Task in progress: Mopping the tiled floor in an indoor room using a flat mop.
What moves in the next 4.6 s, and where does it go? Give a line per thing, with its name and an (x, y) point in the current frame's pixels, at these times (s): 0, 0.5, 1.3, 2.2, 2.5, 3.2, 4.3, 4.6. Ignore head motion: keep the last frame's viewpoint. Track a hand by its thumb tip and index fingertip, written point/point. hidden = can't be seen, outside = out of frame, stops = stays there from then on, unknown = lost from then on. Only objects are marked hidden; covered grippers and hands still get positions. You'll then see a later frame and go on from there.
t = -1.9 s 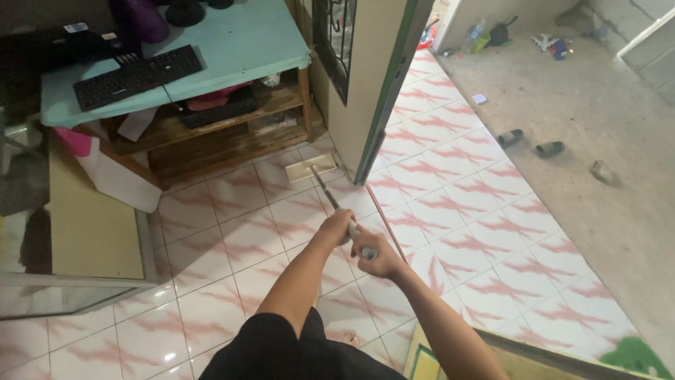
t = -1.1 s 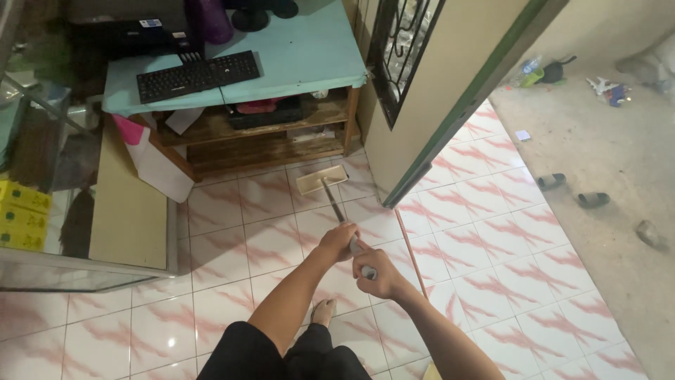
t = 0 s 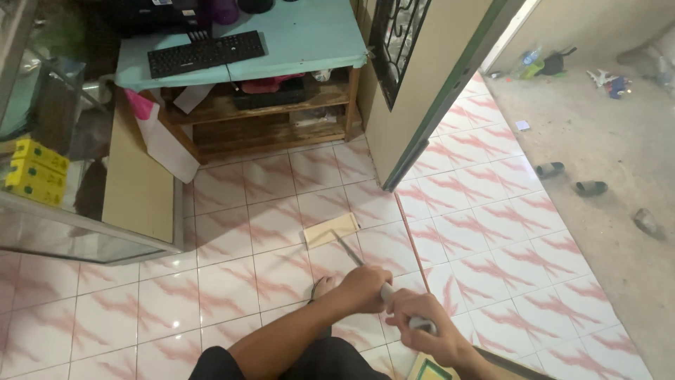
flat mop with grey handle: (351, 254) (317, 209) (272, 156) (274, 258) (246, 195) (240, 167) (222, 238) (199, 179)
left hand: (387, 301)/(385, 290) (345, 253)/(345, 247) (300, 203)/(302, 195) (306, 304)/(311, 295) (275, 231)/(278, 228) (269, 208)/(271, 204) (263, 285)/(263, 266) (233, 218)/(234, 215)
right hand: (409, 336)/(397, 318) (352, 291)/(351, 282) (291, 219)/(293, 216) (288, 337)/(317, 348) (247, 250)/(267, 262) (233, 214)/(251, 225) (219, 315)/(249, 314) (183, 238)/(210, 238)

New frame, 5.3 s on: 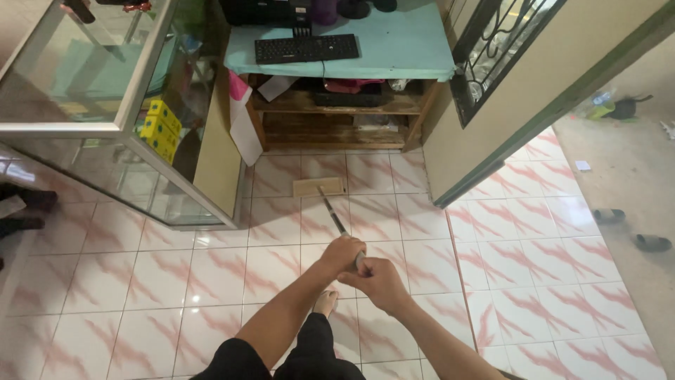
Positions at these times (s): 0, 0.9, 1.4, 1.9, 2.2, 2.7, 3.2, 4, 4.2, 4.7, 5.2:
flat mop with grey handle: (333, 215) (305, 210) (257, 142) (257, 169) (276, 251) (263, 263) (217, 171) (248, 231) (287, 284) (340, 306) (318, 180)
left hand: (365, 268)/(360, 257) (334, 257)/(333, 249) (280, 195)/(281, 184) (296, 211)/(290, 207) (329, 285)/(322, 278) (304, 308)/(301, 296) (254, 219)/(254, 208) (301, 261)/(295, 256) (345, 313)/(336, 304) (373, 352)/(367, 342) (336, 225)/(335, 219)
right hand: (342, 277)/(372, 283) (306, 281)/(336, 281) (242, 188)/(265, 194) (253, 217)/(282, 221) (294, 309)/(331, 305) (265, 346)/(299, 335) (206, 229)/(234, 231) (257, 286)/(292, 279) (309, 361)/(350, 351) outside (300, 232)/(317, 237)

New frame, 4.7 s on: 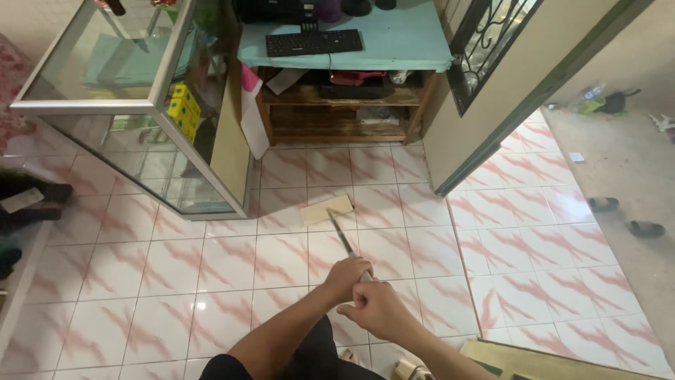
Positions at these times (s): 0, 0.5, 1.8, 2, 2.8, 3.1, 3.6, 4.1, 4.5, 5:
flat mop with grey handle: (343, 239) (320, 139) (415, 271) (416, 236) (414, 143) (439, 167) (486, 253) (482, 245) (495, 257) (462, 157)
left hand: (374, 283)/(368, 276) (337, 182)/(336, 177) (445, 330)/(443, 316) (434, 294)/(435, 280) (417, 193)/(422, 178) (447, 225)/(450, 210) (503, 316)/(501, 300) (478, 289)/(481, 284) (508, 315)/(506, 299) (473, 200)/(475, 199)
right hand: (341, 311)/(369, 309) (305, 180)/(320, 184) (436, 344)/(474, 354) (428, 298)/(456, 307) (417, 178)/(431, 186) (456, 211)/(473, 219) (511, 322)/(544, 338) (490, 315)/(513, 330) (521, 327)/(557, 341) (475, 201)/(498, 209)

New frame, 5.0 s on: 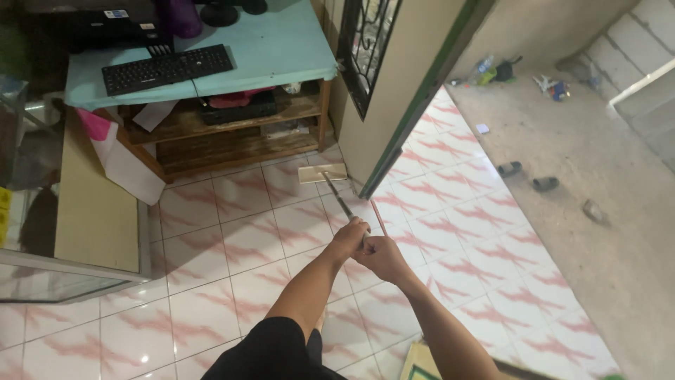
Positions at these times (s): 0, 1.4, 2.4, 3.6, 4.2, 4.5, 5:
flat mop with grey handle: (340, 199) (380, 159) (364, 112) (426, 164) (406, 142) (422, 179) (389, 149)
left hand: (366, 235)/(369, 232) (401, 185)/(398, 189) (388, 140)/(375, 138) (452, 192)/(437, 188) (410, 159)/(412, 159) (441, 209)/(437, 199) (393, 173)/(393, 168)
right hand: (352, 255)/(376, 259) (424, 220)/(431, 210) (377, 134)/(389, 142) (456, 204)/(469, 209) (433, 171)/(441, 178) (457, 211)/(470, 221) (409, 184)/(417, 187)

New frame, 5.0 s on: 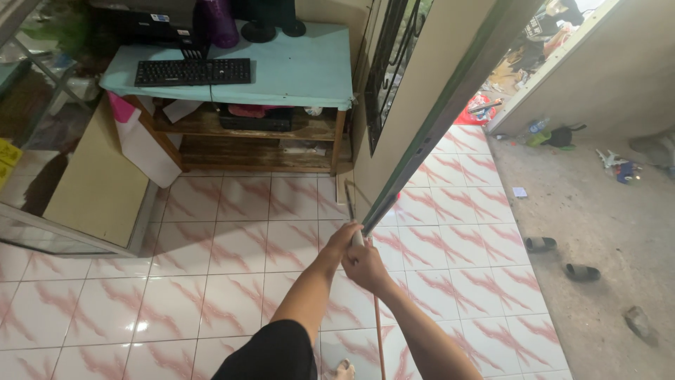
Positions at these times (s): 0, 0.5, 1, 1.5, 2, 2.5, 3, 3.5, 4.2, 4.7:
flat mop with grey handle: (351, 208) (346, 248) (299, 207) (270, 182) (248, 219) (226, 324) outside outside outside outside
left hand: (360, 231)/(362, 225) (377, 276)/(377, 270) (334, 234)/(334, 233) (309, 204)/(306, 202) (285, 231)/(281, 226) (273, 303)/(266, 305) outside outside outside outside
right hand: (346, 256)/(354, 262) (392, 278)/(397, 301) (341, 249)/(343, 255) (307, 211)/(320, 215) (285, 245)/(300, 239) (289, 342)/(302, 323) outside outside outside outside

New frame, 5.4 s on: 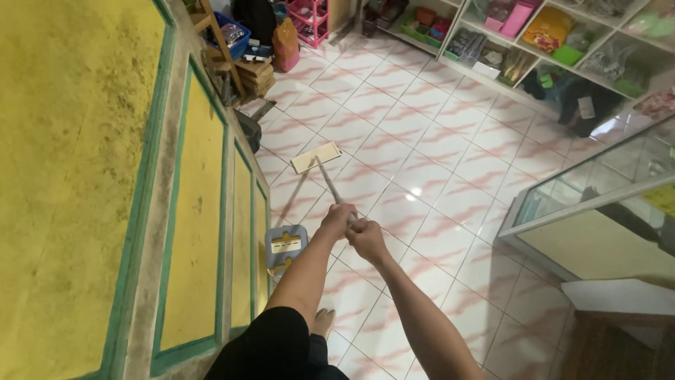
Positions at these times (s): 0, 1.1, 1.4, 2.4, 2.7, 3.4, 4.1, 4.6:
flat mop with grey handle: (330, 185) (324, 219) (308, 180) (366, 298) (401, 343) (349, 352) outside outside
left hand: (355, 225)/(354, 217) (358, 261)/(353, 246) (327, 210)/(328, 198) (410, 344)/(404, 332) outside outside outside outside
right hand: (348, 232)/(352, 239) (346, 275)/(360, 282) (313, 220)/(320, 229) (410, 361)/(412, 378) outside outside outside outside

